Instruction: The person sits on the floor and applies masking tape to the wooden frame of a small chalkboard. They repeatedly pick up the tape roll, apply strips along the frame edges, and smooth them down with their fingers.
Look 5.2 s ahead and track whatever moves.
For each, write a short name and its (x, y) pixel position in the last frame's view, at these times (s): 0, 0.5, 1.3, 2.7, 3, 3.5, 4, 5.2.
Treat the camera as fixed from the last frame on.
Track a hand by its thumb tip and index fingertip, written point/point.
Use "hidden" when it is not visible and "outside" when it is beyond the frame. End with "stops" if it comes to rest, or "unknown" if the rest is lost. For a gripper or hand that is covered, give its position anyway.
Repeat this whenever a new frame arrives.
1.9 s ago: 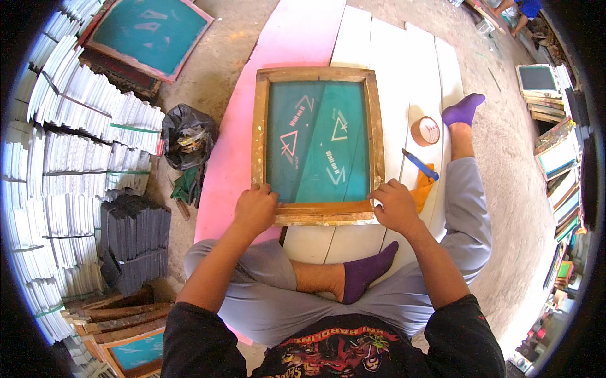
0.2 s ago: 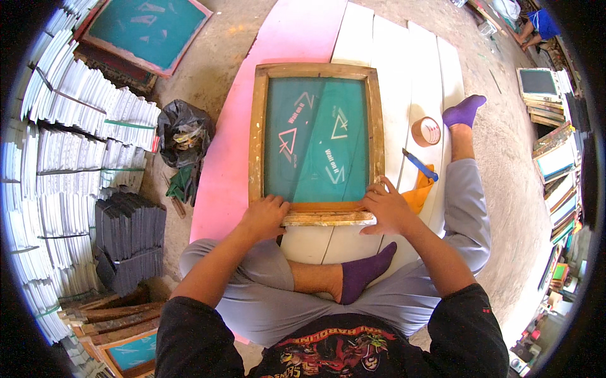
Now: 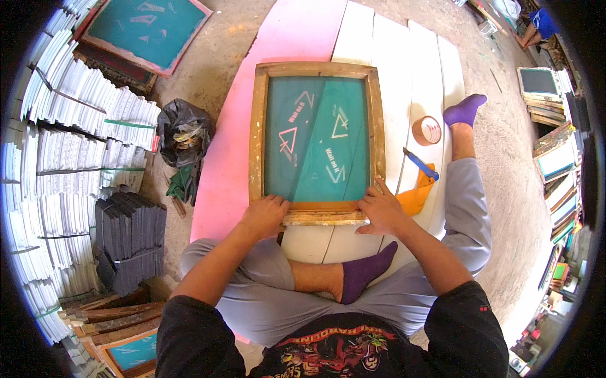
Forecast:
left hand: (282, 228)/(283, 209) (280, 226)/(276, 208) (279, 225)/(274, 208) (262, 191)/(254, 178) (262, 191)/(254, 179) (261, 192)/(253, 178) (287, 230)/(293, 208) (290, 224)/(290, 214)
right hand: (361, 232)/(361, 206) (370, 227)/(371, 200) (367, 202)/(369, 197) (281, 204)/(285, 203) (276, 206)/(278, 205) (283, 213)/(291, 213) (311, 233)/(315, 209) (352, 224)/(350, 211)

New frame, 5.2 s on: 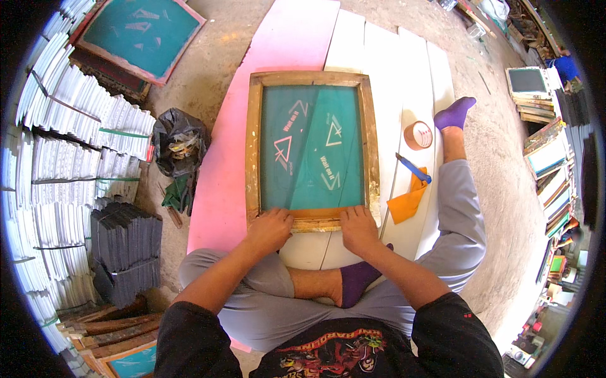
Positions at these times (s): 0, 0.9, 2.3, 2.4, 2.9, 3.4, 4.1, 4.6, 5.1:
left hand: (287, 232)/(285, 223) (286, 233)/(285, 215) (261, 207)/(248, 200) (261, 207)/(248, 200) (260, 208)/(246, 200) (277, 224)/(268, 199) (273, 233)/(270, 229) (275, 232)/(270, 226) (279, 233)/(272, 214)
right hand: (347, 230)/(345, 218) (364, 201)/(364, 197) (267, 239)/(272, 214) (266, 238)/(269, 212) (283, 239)/(289, 218) (350, 233)/(354, 216) (339, 235)/(343, 227) (314, 240)/(318, 218) (354, 213)/(359, 194)

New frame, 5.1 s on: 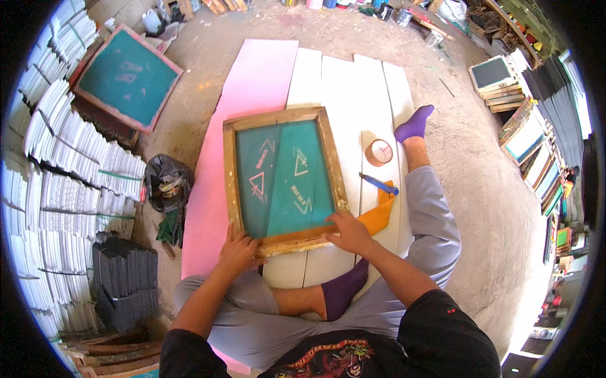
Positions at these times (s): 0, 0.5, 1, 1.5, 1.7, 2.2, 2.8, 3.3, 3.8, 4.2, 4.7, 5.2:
roll of brown tape: (379, 153) (376, 154) (352, 205) (348, 248) (353, 267) (345, 267) (332, 253) (348, 275) (355, 236) (347, 234) (330, 237) (364, 225)
strip of brown tape: hidden hidden hidden hidden hidden hidden hidden hidden (341, 206) (300, 217) (288, 235) (297, 237)
left hand: (263, 259)/(255, 242) (287, 239)/(278, 229) (352, 240)/(317, 172) (352, 265)/(318, 199) (346, 270)/(321, 208) (338, 271)/(321, 215) (336, 251)/(305, 210) (347, 240)/(334, 231) (349, 217)/(336, 214) (297, 216)/(293, 217) (271, 232)/(269, 233) (243, 241)/(244, 244)
right hand: (328, 234)/(331, 216) (373, 166)/(374, 159) (361, 223)/(363, 213) (370, 239)/(374, 219) (371, 258)/(371, 232) (355, 263)/(358, 252) (354, 254)/(357, 248) (351, 239)/(350, 230) (331, 242)/(353, 213) (335, 240)/(342, 211) (328, 245)/(322, 218) (363, 237)/(359, 215)

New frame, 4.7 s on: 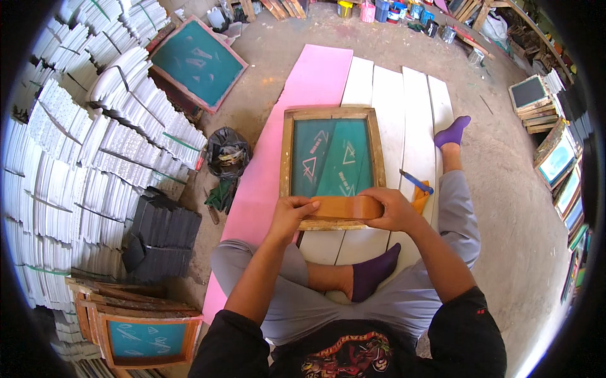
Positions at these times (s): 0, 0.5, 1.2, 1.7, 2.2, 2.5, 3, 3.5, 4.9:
roll of brown tape: (368, 207) (399, 211) (401, 226) (400, 222) (397, 221) (396, 220) hidden hidden (403, 216)
blue utility knife: (417, 181) (417, 181) (417, 181) (417, 181) (417, 181) (417, 181) (417, 181) (417, 181) (384, 224)
strip of brown tape: (331, 207) (338, 216) (341, 228) (342, 225) (341, 225) (340, 224) (337, 224) stops
left hand: (317, 202)/(314, 205) (288, 213)/(288, 218) (295, 228)/(293, 231) (294, 223)/(293, 229) (293, 225)/(288, 226) (293, 225)/(287, 224) stops
right hand: (365, 221)/(363, 195) (397, 224)/(395, 205) (393, 239)/(397, 219) (394, 233)/(396, 215) (392, 228)/(395, 217) (393, 223)/(395, 219) (380, 238)/(389, 203) (390, 201)/(398, 189) (384, 232)/(387, 224)

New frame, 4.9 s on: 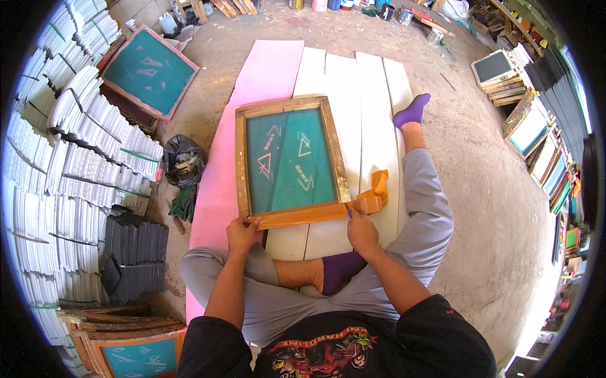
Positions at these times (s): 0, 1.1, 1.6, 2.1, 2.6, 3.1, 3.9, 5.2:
roll of brown tape: (369, 202) (369, 202) (369, 202) (369, 202) (369, 202) (369, 202) (380, 165) (377, 132)
blue utility knife: (350, 213) (349, 212) (348, 211) (347, 213) (351, 221) (364, 213) (389, 168) (379, 160)
strip of brown tape: (301, 215) (301, 216) (301, 215) (300, 215) (301, 215) (303, 213) (295, 220) (294, 198)
left hand: (256, 222)/(250, 222) (256, 222)/(250, 223) (255, 222)/(249, 222) (256, 222)/(250, 222) (257, 221)/(251, 221) (256, 220)/(250, 221) (251, 226)/(245, 227) (243, 203)/(241, 203)
right hand: (351, 220)/(354, 212) (351, 219)/(353, 213) (350, 220)/(353, 215) (351, 223)/(354, 216) (353, 232)/(354, 229) (361, 219)/(368, 211) (380, 174)/(386, 167) (346, 189)/(349, 187)

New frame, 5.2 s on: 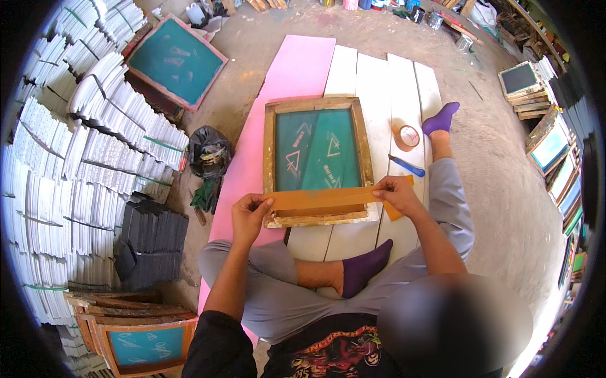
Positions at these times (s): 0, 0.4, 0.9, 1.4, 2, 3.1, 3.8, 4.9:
strip of brown tape: (322, 198) (323, 204) (322, 209) (322, 209) (322, 213) (323, 222) stops
left hand: (271, 199)/(268, 199) (275, 203)/(273, 205) (275, 206)/(273, 208) (274, 211)/(271, 212) (275, 216)/(272, 211) (278, 222)/(278, 220) (278, 224)/(278, 224) (276, 228)/(275, 229)
right hand: (374, 193)/(376, 191) (373, 198)/(375, 196) (373, 204)/(375, 205) (371, 204)/(374, 200) (371, 211)/(372, 208) (370, 217)/(368, 217) stops

